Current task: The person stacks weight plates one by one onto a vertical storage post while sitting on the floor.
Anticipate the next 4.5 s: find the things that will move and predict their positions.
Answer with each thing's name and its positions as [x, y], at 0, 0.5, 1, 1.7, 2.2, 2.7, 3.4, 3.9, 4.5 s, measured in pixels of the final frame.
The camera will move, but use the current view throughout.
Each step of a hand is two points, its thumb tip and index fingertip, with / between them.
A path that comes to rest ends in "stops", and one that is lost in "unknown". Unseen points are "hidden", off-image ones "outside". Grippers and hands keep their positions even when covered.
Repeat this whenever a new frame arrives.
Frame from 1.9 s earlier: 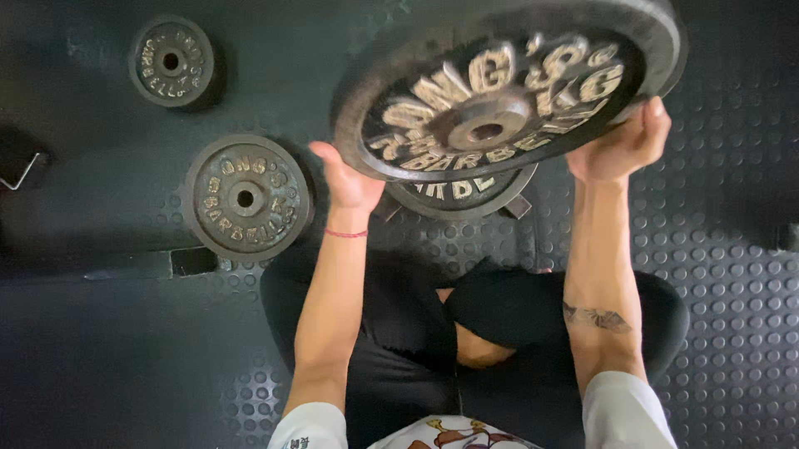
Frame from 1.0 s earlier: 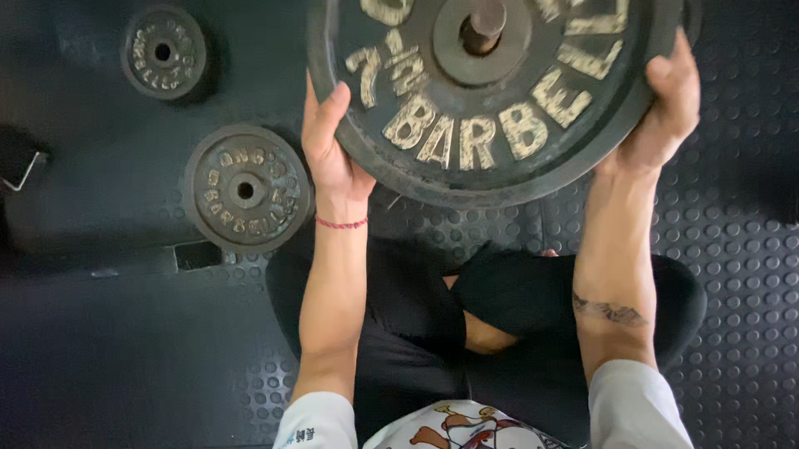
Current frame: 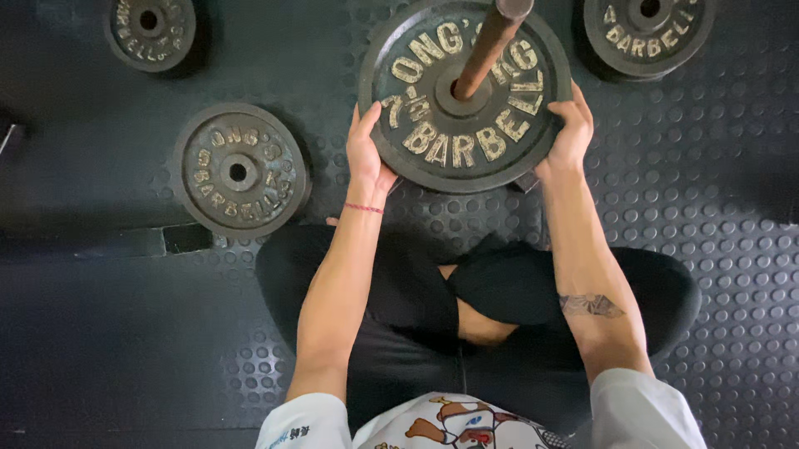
5 kg weight plate: [238, 172] [238, 172] [238, 172] [238, 172] [238, 172] [238, 172] [238, 172] [239, 176] [248, 205]
left hand: [378, 104]/[370, 90] [378, 110]/[373, 90] [381, 110]/[370, 97] [377, 119]/[353, 95] [386, 121]/[361, 95] [384, 121]/[351, 97] [339, 67]/[356, 86] [261, 121]/[247, 102] [260, 143]/[241, 133]
right hand: [550, 110]/[550, 78] [586, 104]/[596, 96] [442, 221]/[441, 177] [452, 194]/[451, 180] [452, 194]/[452, 181] [448, 194]/[449, 182] stops

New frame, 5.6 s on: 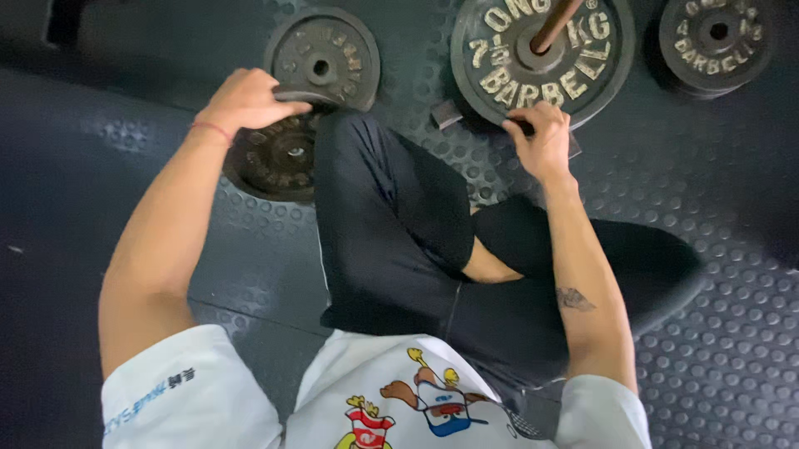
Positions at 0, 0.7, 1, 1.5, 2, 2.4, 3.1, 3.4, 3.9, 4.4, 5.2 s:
5 kg weight plate: [290, 145] [271, 177] [282, 159] [320, 129] [351, 103] [382, 121] [420, 136] [444, 146] [501, 142] [535, 122] outside
left hand: [309, 109]/[276, 111] [243, 148]/[236, 149] [295, 108]/[271, 86] [312, 99]/[289, 112] [402, 67]/[368, 62] [453, 122]/[420, 103] [515, 203]/[518, 198] [468, 200]/[468, 202] [458, 118]/[443, 117] [495, 110]/[455, 99] outside
right hand: [506, 120]/[510, 117] [510, 120]/[507, 118] [510, 123]/[507, 118] [513, 122]/[510, 121] [516, 120]/[509, 118] [517, 119]/[510, 116] [396, 88]/[391, 70] [445, 100]/[454, 84] [506, 114]/[540, 111] [559, 114]/[585, 108] [634, 35]/[651, 50]

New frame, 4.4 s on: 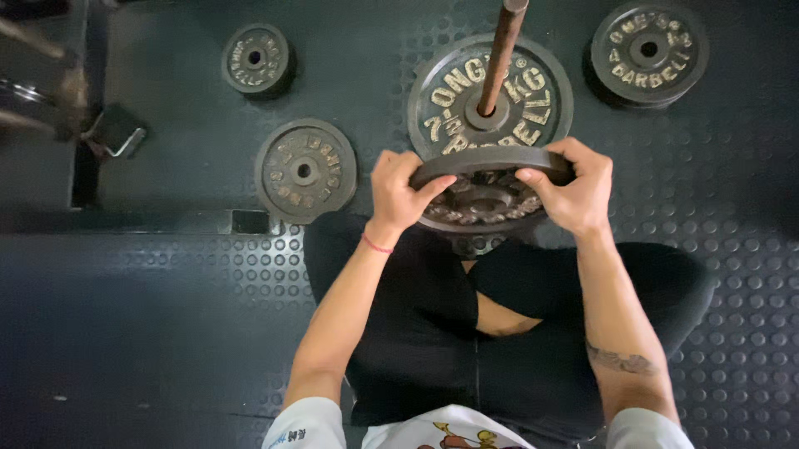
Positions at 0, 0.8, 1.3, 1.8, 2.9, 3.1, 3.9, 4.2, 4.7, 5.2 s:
5 kg weight plate: [488, 192] [494, 115] [502, 112] [506, 113] [510, 67] [523, 35] [521, 28] [505, 66] [495, 101] [492, 105]
left hand: [455, 183]/[419, 180] [453, 70]/[436, 78] [407, 117]/[429, 99] [409, 110]/[410, 139] [398, 41]/[420, 40] outside/[409, 11] [419, 33]/outside [424, 54]/[429, 34] [431, 86]/[436, 76] [433, 97]/[434, 79]
right hand: [516, 170]/[538, 160] [555, 96]/[578, 100] [576, 80]/[592, 92] [603, 87]/[590, 97] [638, 87]/[611, 61] [620, 61]/[608, 22] [609, 50]/[590, 22] [569, 99]/[570, 81] [542, 127]/[544, 112] [550, 133]/[534, 172]

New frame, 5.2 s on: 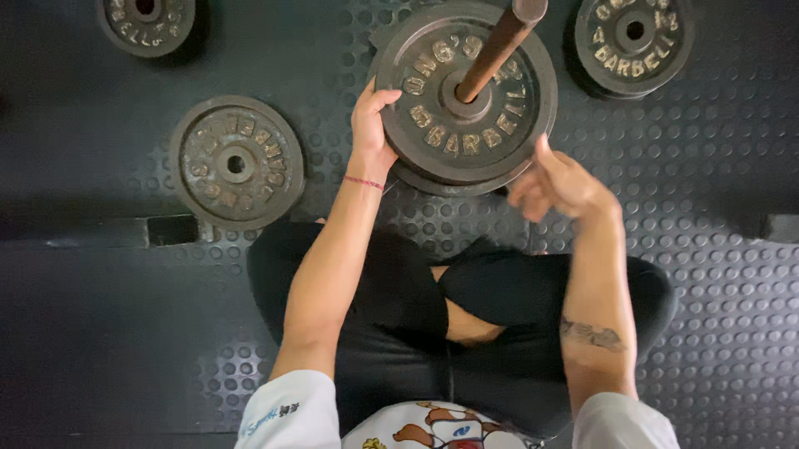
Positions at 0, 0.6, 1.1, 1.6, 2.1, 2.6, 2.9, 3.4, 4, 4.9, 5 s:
5 kg weight plate: [236, 165] [236, 165] [236, 165] [236, 165] [245, 164] [239, 178] [238, 206] [278, 245] [309, 238] [316, 238] [317, 245]
left hand: [397, 90]/[397, 62] [383, 84]/[367, 55] [292, 62]/[298, 62] [218, 89]/[227, 79] [216, 110]/[203, 103] [203, 125]/[186, 120] [214, 151]/[196, 139] [303, 195]/[267, 181] [377, 211]/[345, 190] [386, 219]/[365, 200] [367, 207]/[333, 184]
right hand: [534, 141]/[512, 180] [453, 185]/[455, 167] [452, 186]/[454, 169] [450, 185]/[449, 171] [450, 191]/[449, 171] [452, 192]/[451, 172] [453, 188]/[452, 168] stops

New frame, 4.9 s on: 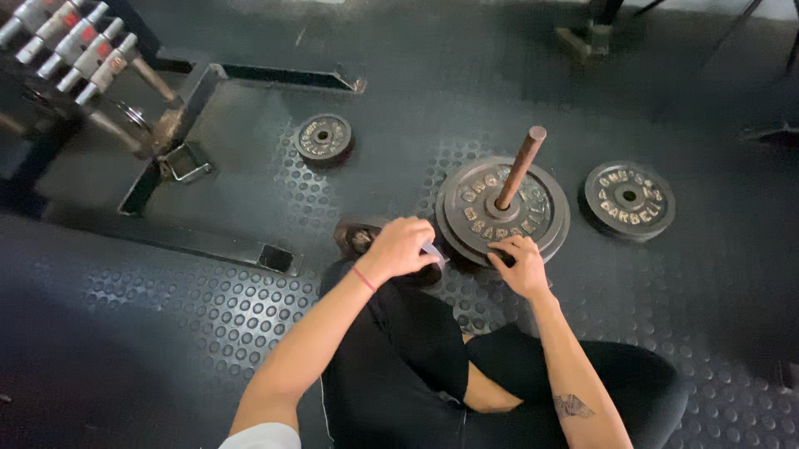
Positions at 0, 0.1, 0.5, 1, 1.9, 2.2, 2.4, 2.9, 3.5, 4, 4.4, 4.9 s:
5 kg weight plate: [390, 253] [392, 252] [404, 253] [441, 268] [484, 276] [488, 278] [490, 268] [530, 198] [520, 185] [513, 189] [522, 192] [511, 190]
left hand: [438, 258]/[427, 242] [430, 238]/[410, 225] [432, 233]/[408, 230] [457, 239]/[451, 236] [451, 255]/[437, 251] [449, 260]/[435, 260] [452, 245]/[430, 251] [515, 187]/[474, 178] [498, 168]/[464, 170] [461, 177]/[441, 186] [450, 179]/[443, 196] [436, 177]/[431, 197]
right hand: [488, 256]/[490, 247] [489, 256]/[490, 247] [475, 252]/[478, 225] [435, 294]/[441, 251] [491, 270]/[516, 252] [506, 268]/[534, 272] [510, 258]/[539, 264] [549, 215]/[581, 226] [559, 211]/[575, 205] [549, 211]/[576, 211] [557, 206]/[588, 198] [554, 211]/[566, 201]

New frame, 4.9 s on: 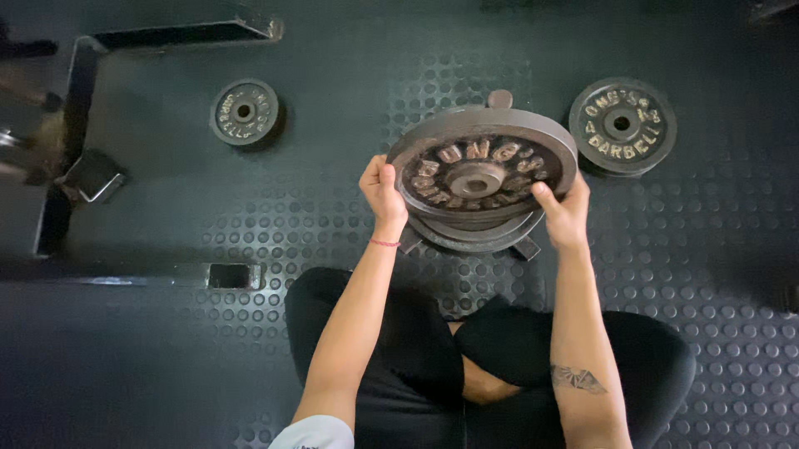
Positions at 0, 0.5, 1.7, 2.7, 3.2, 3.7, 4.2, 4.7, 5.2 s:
5 kg weight plate: [478, 171] [482, 175] [503, 118] [490, 126] [476, 164] stops
left hand: [385, 163]/[386, 184] [390, 170]/[413, 155] [405, 142]/[396, 107] [409, 139]/[393, 115] [424, 162]/[427, 161] [417, 168]/[422, 164] [419, 161]/[402, 147] [386, 152]/[392, 147] [442, 155]/[447, 152]
right hand: [535, 181]/[548, 163] [511, 201]/[529, 175] [542, 154]/[563, 127] [568, 139]/[574, 154] [531, 173]/[525, 174] [537, 167]/[533, 208] [463, 241]/[470, 223] [459, 239]/[469, 228] [484, 210]/[490, 212]

